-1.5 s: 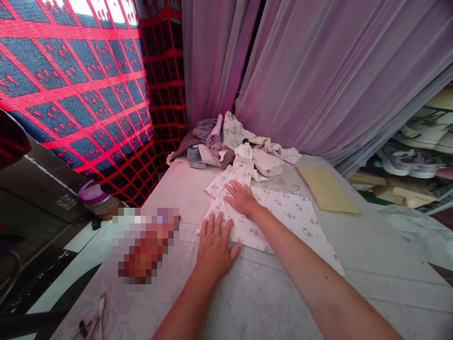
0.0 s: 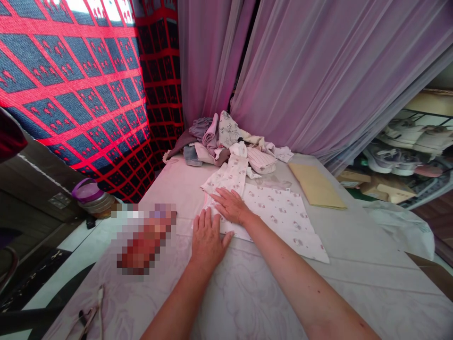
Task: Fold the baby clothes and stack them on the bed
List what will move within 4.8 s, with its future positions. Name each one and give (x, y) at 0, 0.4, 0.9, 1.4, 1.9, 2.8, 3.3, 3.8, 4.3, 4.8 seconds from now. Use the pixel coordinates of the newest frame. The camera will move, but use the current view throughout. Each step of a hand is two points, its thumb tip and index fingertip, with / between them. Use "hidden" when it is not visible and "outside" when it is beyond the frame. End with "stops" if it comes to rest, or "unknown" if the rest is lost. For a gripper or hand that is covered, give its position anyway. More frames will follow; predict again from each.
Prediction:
left hand: (230, 231)/(219, 217) (230, 231)/(217, 212) (229, 231)/(217, 213) (230, 231)/(217, 213) (229, 231)/(217, 212) (229, 231)/(217, 213) (230, 232)/(217, 213) (231, 232)/(218, 214) (230, 230)/(219, 213) (206, 218)/(201, 203)

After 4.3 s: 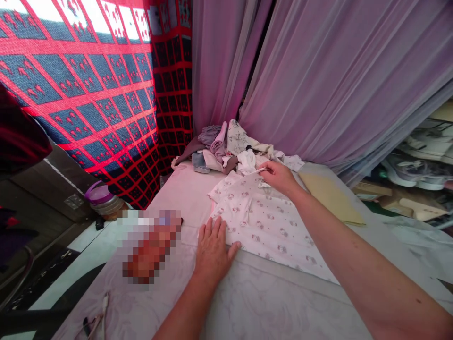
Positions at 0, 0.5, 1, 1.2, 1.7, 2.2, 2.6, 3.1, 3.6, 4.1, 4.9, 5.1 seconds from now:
left hand: (237, 242)/(226, 223) (212, 228)/(208, 212) (209, 223)/(211, 218) (208, 224)/(211, 220) (206, 226)/(209, 222) (205, 226)/(211, 223) (222, 231)/(226, 224) (240, 249)/(239, 230) (237, 244)/(238, 232) (233, 237)/(236, 234) stops
right hand: (261, 172)/(258, 171) (301, 215)/(302, 213) (320, 236)/(312, 232) (318, 245)/(312, 236) (321, 258)/(309, 248) (321, 257)/(308, 252) (298, 235)/(286, 228) (250, 211)/(246, 215) (254, 205)/(251, 206) (253, 216)/(247, 212) (247, 227)/(244, 214) (247, 228)/(245, 213)

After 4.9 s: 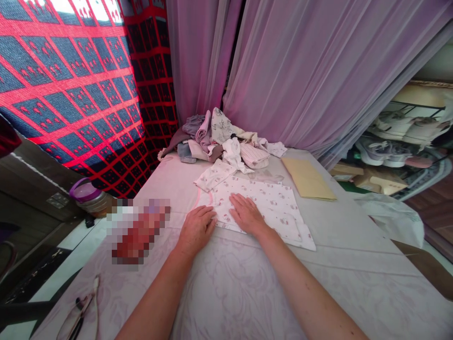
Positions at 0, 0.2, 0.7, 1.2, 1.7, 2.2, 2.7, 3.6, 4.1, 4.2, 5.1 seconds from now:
left hand: (216, 220)/(218, 216) (215, 220)/(217, 216) (214, 219)/(217, 216) (214, 215)/(215, 218) (246, 215)/(240, 202) (230, 216)/(223, 201) stops
right hand: (231, 209)/(228, 198) (230, 210)/(229, 197) (254, 218)/(254, 204) unknown

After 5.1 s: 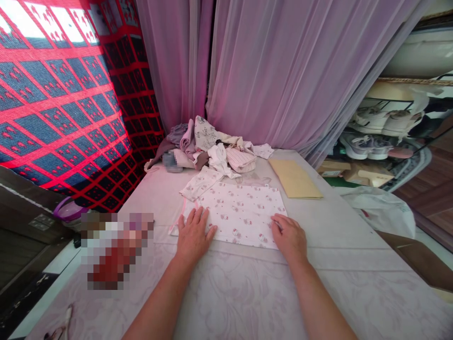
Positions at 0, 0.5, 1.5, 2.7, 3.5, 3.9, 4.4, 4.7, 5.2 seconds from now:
white patterned baby shirt: (235, 212) (235, 213) (235, 213) (235, 212) (234, 213) (234, 215) (235, 222) stops
right hand: (275, 222)/(271, 218) (275, 223)/(271, 219) (275, 223)/(271, 219) (281, 210)/(276, 209) (273, 189)/(268, 191) (281, 199)/(275, 198) (284, 214)/(277, 212) (285, 215)/(278, 212) (284, 203)/(285, 201)

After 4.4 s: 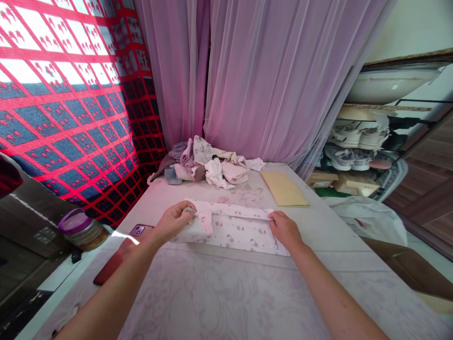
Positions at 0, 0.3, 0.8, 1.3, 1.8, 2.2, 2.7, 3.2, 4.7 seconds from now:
left hand: (196, 213)/(196, 214) (192, 205)/(190, 213) (190, 200)/(189, 195) (188, 207)/(190, 204) (190, 208)/(191, 201) (191, 207)/(193, 200) (206, 215)/(207, 208) (197, 212)/(199, 211) (193, 207)/(199, 211)
right hand: (274, 220)/(268, 219) (275, 221)/(269, 219) (274, 211)/(275, 209) (276, 216)/(275, 212) (273, 210)/(272, 205) (267, 208)/(266, 203) (251, 220)/(250, 211) (248, 217)/(249, 207) (197, 243)/(202, 249)

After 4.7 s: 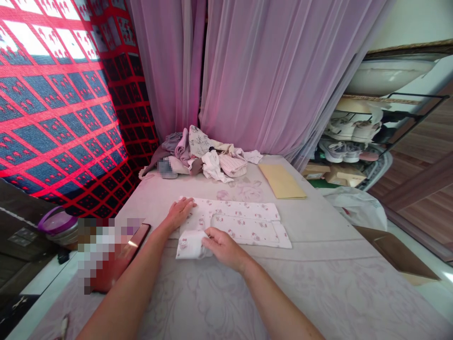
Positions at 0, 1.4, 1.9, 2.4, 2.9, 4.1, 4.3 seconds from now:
left hand: (191, 202)/(197, 206) (222, 215)/(224, 208) (221, 215)/(223, 206) (221, 214)/(223, 206) (221, 215)/(223, 207) (203, 207)/(200, 197) (198, 206)/(197, 197)
right hand: (199, 242)/(205, 247) (259, 203)/(257, 197) (254, 215)/(255, 205) (270, 206)/(269, 207) (269, 203)/(272, 202) unknown

